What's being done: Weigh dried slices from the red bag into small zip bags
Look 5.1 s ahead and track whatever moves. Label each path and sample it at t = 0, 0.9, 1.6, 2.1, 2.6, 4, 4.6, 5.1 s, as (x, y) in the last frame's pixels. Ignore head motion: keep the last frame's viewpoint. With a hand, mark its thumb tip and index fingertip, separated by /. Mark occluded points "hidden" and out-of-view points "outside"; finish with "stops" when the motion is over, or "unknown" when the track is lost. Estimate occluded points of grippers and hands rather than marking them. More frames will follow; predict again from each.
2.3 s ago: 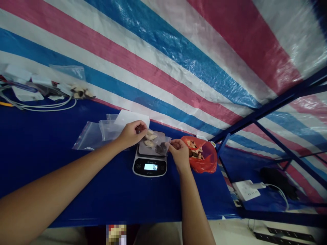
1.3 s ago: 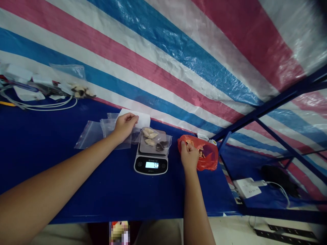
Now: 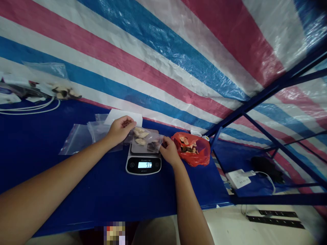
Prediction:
bunch of pale dried slices: hidden hidden (190, 143) (185, 150) (165, 154) hidden (161, 143) (163, 146)
left hand: (137, 124)/(134, 125) (136, 122)/(133, 125) (135, 122)/(132, 125) (135, 123)/(133, 125) (146, 141)/(149, 139) (133, 123)/(133, 127) (138, 130)/(137, 131) (138, 130)/(137, 130)

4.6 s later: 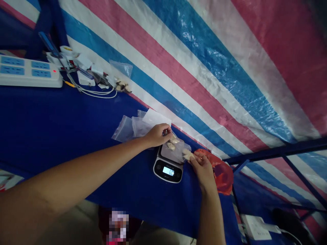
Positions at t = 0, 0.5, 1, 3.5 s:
bunch of pale dried slices: (188, 154) (191, 158) (184, 151) (180, 150)
left hand: (171, 136)/(170, 136) (171, 135)/(170, 135) (176, 146)/(179, 143) (166, 118)/(162, 120)

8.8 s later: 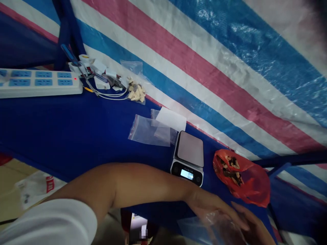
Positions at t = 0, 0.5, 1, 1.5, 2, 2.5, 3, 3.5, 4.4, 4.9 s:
small clear zip bag: (209, 229) (204, 237) (207, 239) (205, 235) (208, 236) (209, 236) (208, 231) stops
red plastic bag: (241, 177) (241, 177) (241, 177) (242, 173) (236, 172) (235, 168) (242, 171) (242, 170) stops
bunch of mixed dried slices: hidden hidden hidden hidden (227, 163) (237, 157) (258, 163) (251, 160) (250, 168) (249, 173)
left hand: (235, 229)/outside (229, 244)/outside outside outside outside outside (244, 244)/(243, 239) (247, 244)/(241, 237) outside/(243, 239) outside/(243, 236)

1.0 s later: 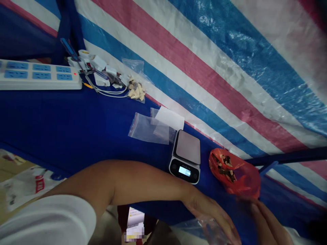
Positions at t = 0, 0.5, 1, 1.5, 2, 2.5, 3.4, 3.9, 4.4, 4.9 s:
small clear zip bag: (202, 232) (200, 229) (203, 229) (204, 229) (203, 225) (204, 225) (202, 225) (202, 225) (209, 223) (209, 221)
red plastic bag: (235, 174) (234, 169) (230, 168) (228, 165) (235, 167) stops
bunch of mixed dried slices: hidden hidden (221, 161) (230, 155) (249, 161) (243, 158) (241, 165) (240, 169) (246, 207) (237, 196)
left hand: (231, 243)/outside (235, 242)/(236, 242) (235, 237)/(236, 239) (235, 235)/(234, 238) (236, 232)/(235, 229) (238, 232)/(233, 227) (240, 235)/(235, 228) (238, 234)/(234, 226) (230, 241)/(237, 216) (230, 238)/(237, 215)

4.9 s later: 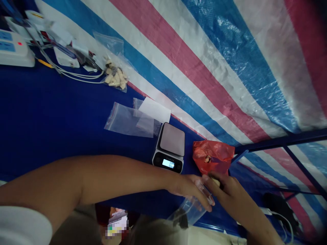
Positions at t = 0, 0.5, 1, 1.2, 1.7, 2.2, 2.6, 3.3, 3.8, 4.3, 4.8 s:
small clear zip bag: (190, 208) (190, 208) (195, 203) (201, 196) (190, 164) (181, 138) stops
bunch of mixed dried slices: (215, 184) (211, 197) (188, 208) (193, 199) (184, 161) (176, 132) stops
few brown-edged dried slices: hidden hidden hidden hidden hidden hidden hidden (203, 152) (209, 152) (216, 153) (204, 145)
left hand: (206, 223)/(214, 201) (207, 220)/(214, 199) (218, 215)/(225, 190) (231, 204)/(230, 192) (206, 168)/(222, 145) (163, 111)/(156, 115) (164, 120)/(157, 123) (165, 120)/(156, 123) stops
right hand: (204, 179)/(205, 188) (207, 179)/(207, 194) (228, 154)/(225, 169) (230, 147)/(217, 156) (238, 172)/(224, 171) (197, 166)/(192, 166) (218, 171)/(214, 168) (201, 153)/(202, 150) (209, 152)/(209, 149) (216, 153)/(217, 152) (202, 145)/(201, 144)

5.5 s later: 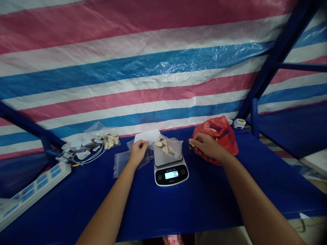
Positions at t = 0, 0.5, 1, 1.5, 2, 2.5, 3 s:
few brown-edged dried slices: (192, 144) (188, 146) (187, 147) (185, 148) hidden hidden hidden
left hand: (149, 142)/(145, 148) (149, 142)/(145, 148) (149, 142)/(145, 148) (149, 142)/(145, 148) (149, 142)/(145, 148) (151, 142)/(149, 142) (150, 143)/(147, 140)
right hand: (189, 139)/(192, 144) (188, 147)/(188, 148) (188, 148)/(188, 149) (184, 148)/(185, 149) (214, 126)/(218, 135) (179, 139)/(180, 141) (180, 136)/(175, 134)

